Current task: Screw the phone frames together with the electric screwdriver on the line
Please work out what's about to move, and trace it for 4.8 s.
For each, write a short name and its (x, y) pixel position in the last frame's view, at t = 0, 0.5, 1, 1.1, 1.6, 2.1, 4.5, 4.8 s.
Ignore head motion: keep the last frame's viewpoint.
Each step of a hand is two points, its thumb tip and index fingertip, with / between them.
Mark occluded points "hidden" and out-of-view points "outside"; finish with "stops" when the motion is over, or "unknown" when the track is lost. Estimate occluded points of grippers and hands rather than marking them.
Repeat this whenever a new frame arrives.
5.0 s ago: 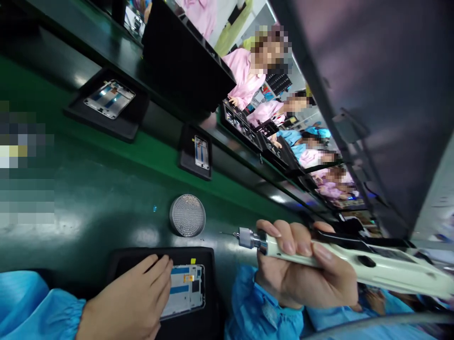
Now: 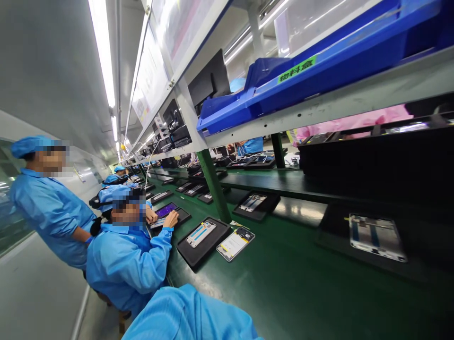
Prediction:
open phone with white battery: (236, 243) (236, 243) (236, 243) (236, 243) (236, 243) (236, 243) outside outside

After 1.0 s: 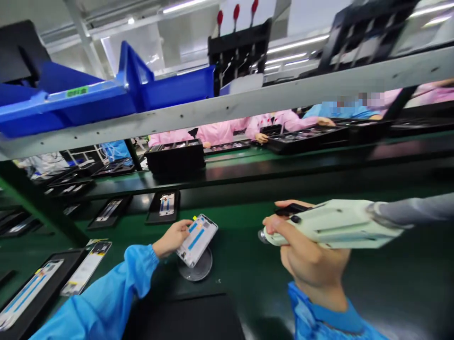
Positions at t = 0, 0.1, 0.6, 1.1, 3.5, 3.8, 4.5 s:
pale green electric screwdriver: hidden (341, 226) (367, 228) (353, 218) hidden (280, 214) (256, 218)
silver phone frame with blue strips: (197, 240) (201, 225) outside outside (227, 204) stops
black foam tray: (184, 319) (184, 319) (184, 319) outside (226, 205) stops
open phone with white battery: (87, 267) (87, 267) (87, 267) (87, 267) outside outside (185, 334)
left hand: (201, 234)/(202, 230) (210, 220)/(210, 219) (176, 331)/(189, 330) (164, 303)/(164, 310) outside/(147, 331) outside outside/(193, 328)

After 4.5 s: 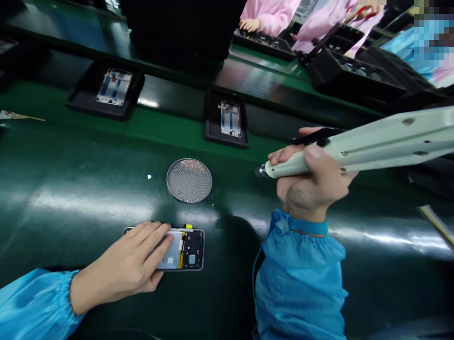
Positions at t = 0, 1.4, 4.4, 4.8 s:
pale green electric screwdriver: (369, 146) (216, 136) (282, 163) (375, 198)
open phone with white battery: (167, 248) (136, 204) hidden hidden
left hand: (156, 259)/(172, 237) (165, 247)/(176, 234) unknown
right hand: (307, 150)/(307, 138) (194, 146)/(195, 136) (244, 169)/(259, 151) (292, 193)/(293, 166)

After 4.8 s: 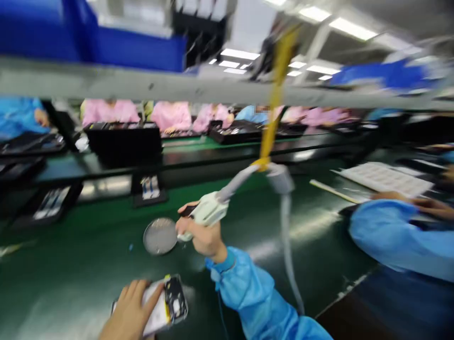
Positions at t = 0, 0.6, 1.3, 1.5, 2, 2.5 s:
pale green electric screwdriver: (206, 212) (160, 244) (156, 256) (159, 255) (156, 258) (161, 259)
open phone with white battery: hidden (160, 321) (166, 329) stops
right hand: (180, 221)/(183, 211) (157, 256)/(150, 242) (158, 263)/(151, 250) (160, 264)/(153, 251) (157, 264)/(153, 257) (160, 254)/(158, 259)

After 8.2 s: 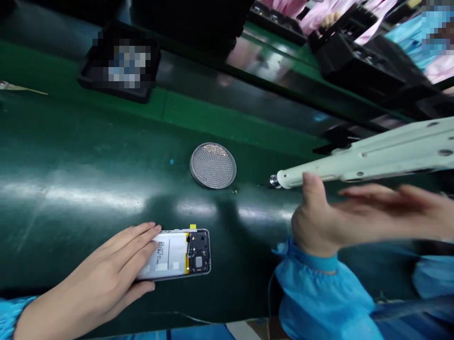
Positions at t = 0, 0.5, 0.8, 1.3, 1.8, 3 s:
pale green electric screwdriver: (372, 158) (357, 170) stops
left hand: (149, 276)/(159, 246) (150, 271)/(159, 247) (151, 270)/(163, 243) (155, 272)/(163, 243) (157, 273)/(162, 242) (171, 239)/(173, 238)
right hand: (295, 184)/(386, 181) (190, 233)/(185, 234) (191, 237)/(192, 241) (190, 238)/(195, 244) (184, 236)/(189, 243) (200, 233)/(192, 230)

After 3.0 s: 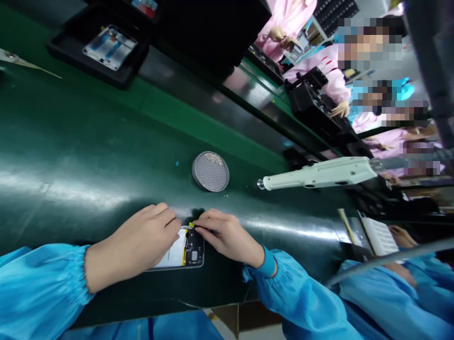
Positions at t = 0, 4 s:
left hand: (174, 232)/(174, 232) (118, 236)/(128, 235)
right hand: (198, 228)/(190, 226) (197, 283)/(206, 224)

